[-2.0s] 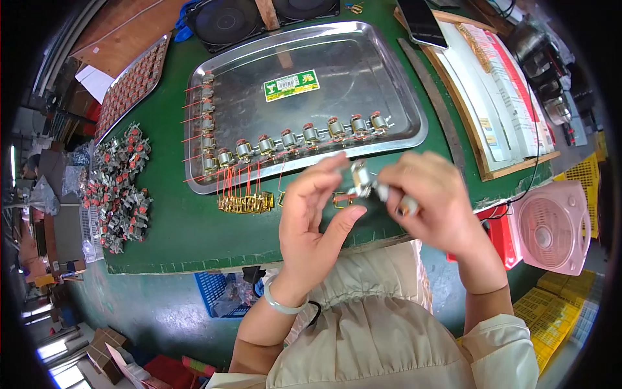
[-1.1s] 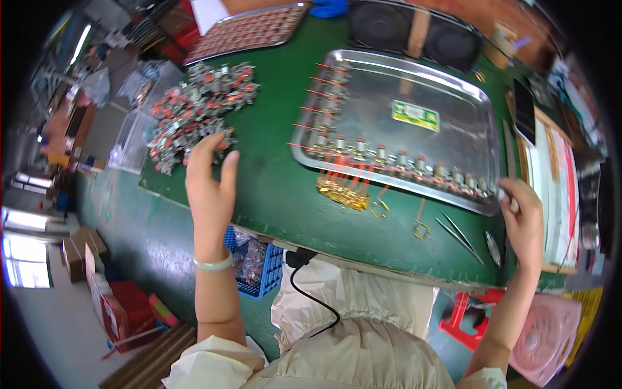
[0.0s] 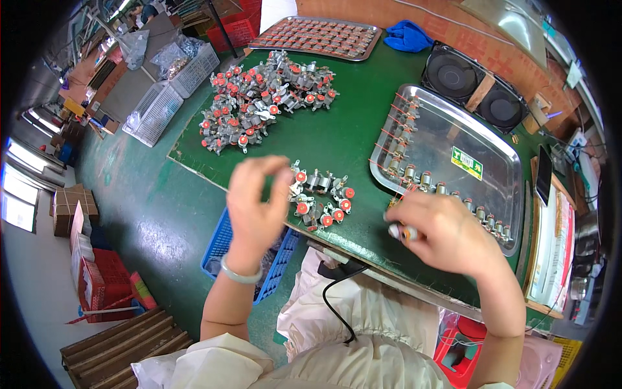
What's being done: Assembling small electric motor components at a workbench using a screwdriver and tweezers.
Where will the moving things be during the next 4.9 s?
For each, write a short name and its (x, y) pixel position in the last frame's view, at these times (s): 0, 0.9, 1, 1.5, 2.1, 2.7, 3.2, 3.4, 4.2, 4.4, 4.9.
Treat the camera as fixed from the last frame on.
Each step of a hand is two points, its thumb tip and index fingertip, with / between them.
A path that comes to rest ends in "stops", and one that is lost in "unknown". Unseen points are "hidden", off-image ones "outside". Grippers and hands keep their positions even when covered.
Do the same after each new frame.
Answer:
orange-handled screwdriver: (409, 232) (320, 166) (323, 158) (327, 145) (335, 143) (367, 222) (367, 216) (368, 214) (449, 245) (465, 252) (479, 262)
bunch of red-capped motors: (321, 197) (330, 198) (328, 193) (324, 189) (314, 181) (296, 179) stops
small silver motor with red cap: hidden hidden hidden hidden hidden hidden hidden hidden (415, 223) (432, 229) (441, 243)
left hand: (300, 178)/(289, 163) (310, 188)/(301, 173) (310, 188)/(300, 170) (306, 190)/(303, 162) (301, 186)/(295, 162) (233, 159)/(228, 153) (349, 210)/(357, 192) (353, 207)/(358, 189) (410, 236)/(414, 211) (426, 239)/(430, 213) (438, 256)/(446, 219)
right hand: (405, 232)/(396, 217) (326, 188)/(311, 162) (327, 183)/(312, 150) (326, 182)/(307, 160) (320, 177)/(322, 142) (356, 227)/(365, 195) (367, 219)/(372, 201) (371, 214)/(376, 200) (427, 244)/(436, 211) (444, 245)/(454, 215) (459, 259)/(467, 243)

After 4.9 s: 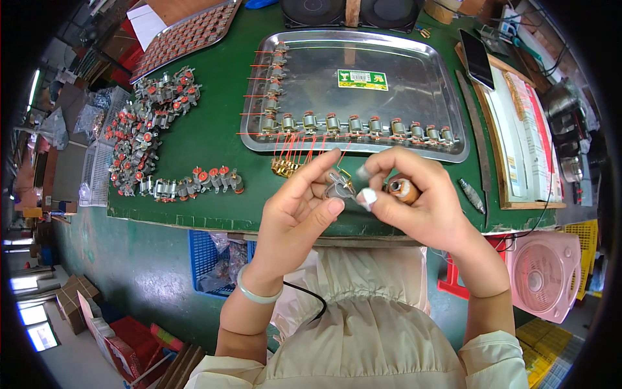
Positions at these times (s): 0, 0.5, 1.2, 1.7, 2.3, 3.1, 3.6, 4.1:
orange-handled screwdriver: (402, 190) (390, 207) (395, 200) (395, 209) (385, 209) (422, 175) (419, 169) (426, 173)
small silver motor with red cap: (339, 187) (357, 184) (372, 179) (339, 168) (341, 174) (377, 191) (375, 183) (372, 177)
brass frame with red pointer: hidden hidden hidden (391, 190) (380, 194) (387, 186) (377, 174) (374, 173)
left hand: (341, 204)/(336, 157) (355, 196)/(355, 169) (360, 188)/(368, 165) (337, 176)/(325, 150) (331, 177)/(328, 161) (365, 195)/(364, 177) (365, 179)/(363, 166) (368, 183)/(362, 161)
right hand: (373, 196)/(372, 174) (382, 197)/(381, 174) (386, 201)/(391, 179) (400, 207)/(397, 170) (394, 208)/(384, 173) (404, 193)/(394, 150) (393, 184)/(387, 144) (395, 179)/(398, 153)

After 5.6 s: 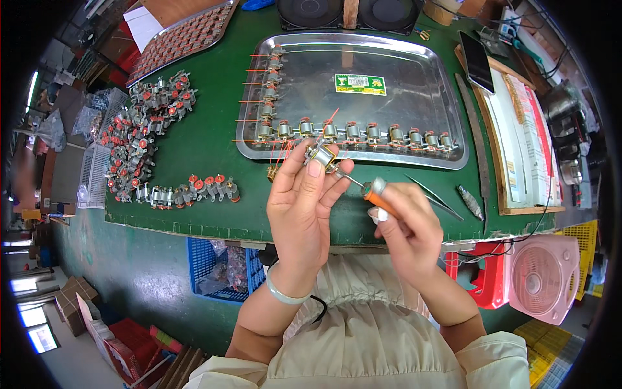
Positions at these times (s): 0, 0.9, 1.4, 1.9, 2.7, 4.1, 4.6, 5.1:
orange-handled screwdriver: (380, 200) (379, 207) (433, 193) (407, 164) (397, 164) (425, 194) (426, 189) (407, 219)
small silver motor with red cap: (322, 157) (324, 165) (340, 178) (367, 203) (366, 205) (359, 197) (366, 202) (369, 190)
brass frame with red pointer: (325, 159) (327, 167) (341, 174) (367, 202) (367, 205) (355, 194) (362, 201) (363, 186)
left hand: (312, 164)/(310, 140) (315, 178)/(302, 143) (329, 188)/(321, 153) (363, 214)/(364, 189) (365, 215)/(366, 194) (341, 190)/(352, 171) (345, 189)/(363, 176) (349, 185)/(357, 179)
right hand: (386, 207)/(375, 190) (393, 197)/(374, 212) (430, 191)/(433, 166) (411, 168)/(421, 116) (406, 159)/(402, 117) (394, 196)/(388, 185) (392, 184)/(384, 175) (368, 215)/(375, 190)

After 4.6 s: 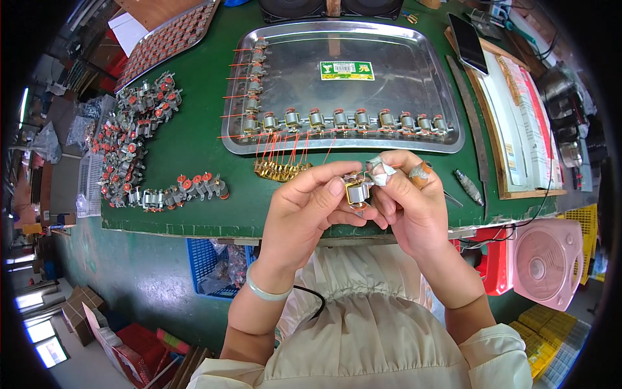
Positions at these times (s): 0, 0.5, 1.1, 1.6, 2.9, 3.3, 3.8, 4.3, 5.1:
orange-handled screwdriver: (420, 175) (401, 207) (396, 207) (417, 195) (430, 177) (400, 199) (304, 122) (286, 103) (237, 193)
metal tweezers: (453, 198) (453, 198) (453, 198) (453, 198) (399, 207) (375, 183) stops
small silver motor with red cap: (357, 192) (358, 179) (351, 169) (353, 171) (360, 167) (326, 163) (284, 105) (278, 103) (267, 102)
brass frame with red pointer: (352, 191) (353, 175) (345, 167) (347, 166) (358, 177) (324, 174) (285, 114) (278, 112) (267, 109)
left hand: (333, 179)/(353, 164) (337, 175)/(346, 168) (337, 177)/(332, 164) (327, 175)/(331, 164) (356, 190)/(340, 169) (325, 188)/(302, 155) (276, 185)/(236, 147) (220, 198)/(208, 163) (232, 202)/(217, 177)
right hand: (383, 171)/(374, 162) (359, 205)/(366, 179) (362, 193)/(369, 174) (377, 195)/(387, 163) (395, 204)/(381, 197) (394, 195)/(394, 176) (309, 123)/(307, 110) (295, 102)/(290, 96) (238, 200)/(244, 182)

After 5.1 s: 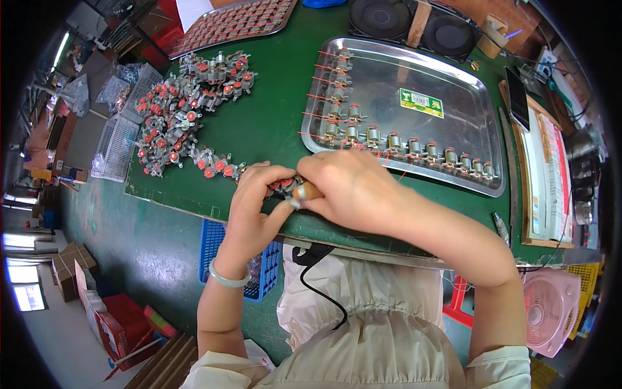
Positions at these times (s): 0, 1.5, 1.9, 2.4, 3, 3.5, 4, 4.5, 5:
orange-handled screwdriver: (307, 192) (431, 172) (405, 213) (406, 216) (442, 187) (447, 188) (447, 188) (449, 187) (471, 205)
small silver motor with red cap: hidden (327, 167) (337, 179) (355, 188) (392, 200) (395, 196) (398, 193) (401, 192) (384, 185)
brass frame with red pointer: (398, 196) (398, 196) (398, 196) (403, 197) (395, 193) (399, 192) (402, 189) (403, 189) (383, 181)
left hand: (294, 200)/(289, 171) (326, 176)/(313, 148) (324, 179)/(326, 165) (348, 190)/(345, 175) (385, 199)/(380, 184) (387, 191)/(383, 178) (392, 190)/(388, 176) (392, 188)/(390, 175) (382, 188)/(375, 165)
right hand: (307, 200)/(316, 183) (406, 179)/(408, 160) (404, 213)/(407, 174) (408, 217)/(408, 173) (414, 197)/(408, 161) (414, 193)/(413, 162) (417, 195)/(418, 159) (418, 197)/(419, 161) (478, 178)/(458, 176)

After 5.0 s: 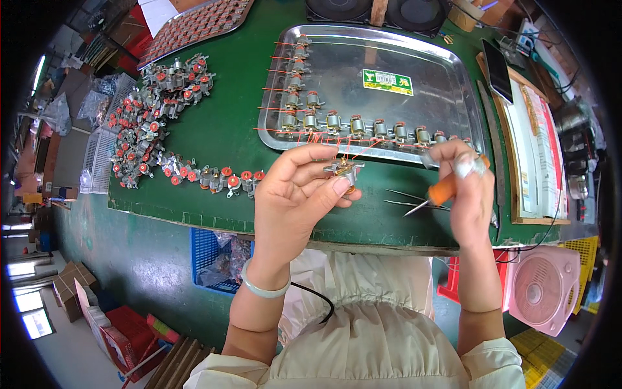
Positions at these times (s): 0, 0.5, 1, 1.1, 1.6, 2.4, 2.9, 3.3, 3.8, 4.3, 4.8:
orange-handled screwdriver: (446, 189) (391, 201) (386, 192) (389, 202) (396, 202) (450, 188) (426, 168) (419, 157) (418, 163) (418, 161) (419, 167)
small silver motor with red cap: (344, 175) (329, 148) (329, 150) (332, 152) (330, 157) (361, 178) (384, 206) stops
brass frame with red pointer: (343, 170) (332, 153) (332, 154) (335, 155) (332, 159) (358, 175) (383, 205) stops
left hand: (341, 178)/(333, 155) (313, 155)/(315, 129) (320, 159)/(314, 131) (321, 161)/(313, 131) (320, 170)/(303, 133) (356, 191)/(349, 157) (378, 218)/(382, 194) (373, 219)/(378, 195) (374, 219)/(380, 197) stops
right hand: (452, 158)/(431, 157) (385, 211)/(388, 179) (392, 202)/(389, 178) (396, 197)/(383, 181) (405, 201)/(391, 200) (451, 187)/(453, 158) (428, 177)/(440, 121) (439, 160)/(425, 109) (422, 168)/(417, 122) (427, 155)/(426, 116) (429, 154)/(426, 115)

